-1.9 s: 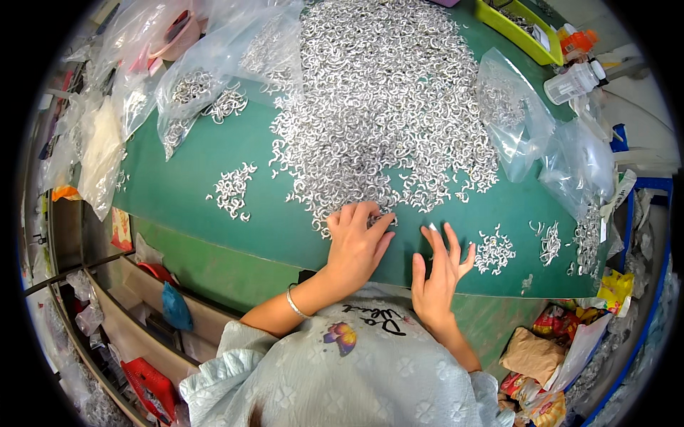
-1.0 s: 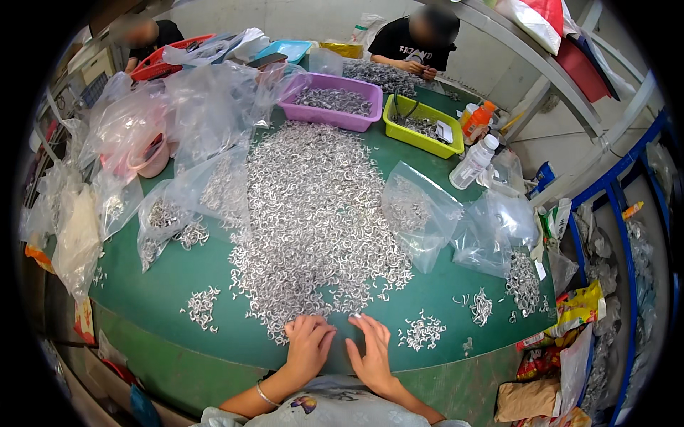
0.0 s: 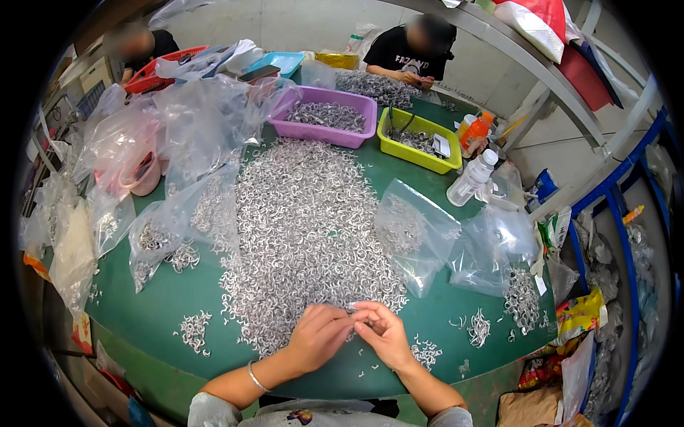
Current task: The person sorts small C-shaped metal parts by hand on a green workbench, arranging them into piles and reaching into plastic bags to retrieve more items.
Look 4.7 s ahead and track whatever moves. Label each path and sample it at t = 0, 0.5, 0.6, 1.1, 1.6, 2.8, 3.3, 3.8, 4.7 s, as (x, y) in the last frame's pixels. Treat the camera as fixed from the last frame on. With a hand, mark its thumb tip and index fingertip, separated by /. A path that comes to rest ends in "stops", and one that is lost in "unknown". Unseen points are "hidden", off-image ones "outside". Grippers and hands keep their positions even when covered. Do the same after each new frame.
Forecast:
small silver C-shaped metal part: (352, 316) (349, 316) (348, 315) (347, 316) (347, 317) (347, 331) hidden hidden hidden
left hand: (347, 328)/(353, 321) (345, 331)/(352, 320) (345, 332)/(352, 321) (344, 332)/(349, 320) (344, 332)/(350, 322) (337, 330)/(349, 315) (331, 370)/(335, 356) (332, 380)/(339, 367) (332, 375)/(335, 361)
right hand: (354, 326)/(352, 304) (349, 332)/(349, 310) (350, 333)/(349, 309) (349, 333)/(349, 309) (348, 333)/(348, 310) (349, 338)/(349, 315) (356, 350)/(358, 332) (358, 351)/(358, 327) (375, 377)/(381, 359)

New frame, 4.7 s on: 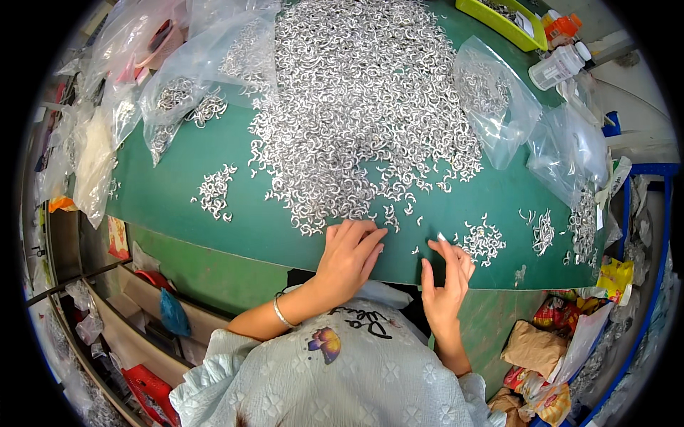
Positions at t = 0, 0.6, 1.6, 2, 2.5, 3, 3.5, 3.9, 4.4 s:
small silver C-shaped metal part: hidden (416, 220) (416, 220) (412, 235) (422, 242) (418, 249) (417, 257) (457, 250) hidden
small silver C-shaped metal part: hidden hidden (395, 228) (396, 233) (404, 241) (412, 250) (406, 246) (433, 241) (437, 240)
small silver C-shaped metal part: (419, 221) (436, 239) hidden hidden hidden hidden hidden hidden hidden
left hand: (377, 251)/(384, 232) (377, 258)/(382, 245) (384, 251)/(393, 236) (385, 251)/(394, 238) (394, 254)/(401, 240) (408, 259)/(410, 251) (399, 254)/(400, 248) (423, 247)/(422, 243) (421, 266)/(434, 255)
right hand: (427, 260)/(440, 238) (431, 261)/(438, 247) (415, 242)/(428, 218) (410, 244)/(421, 227) (424, 246)/(434, 232) (418, 252)/(430, 239) (418, 258)/(431, 248) (456, 256)/(467, 247) (427, 265)/(440, 252)

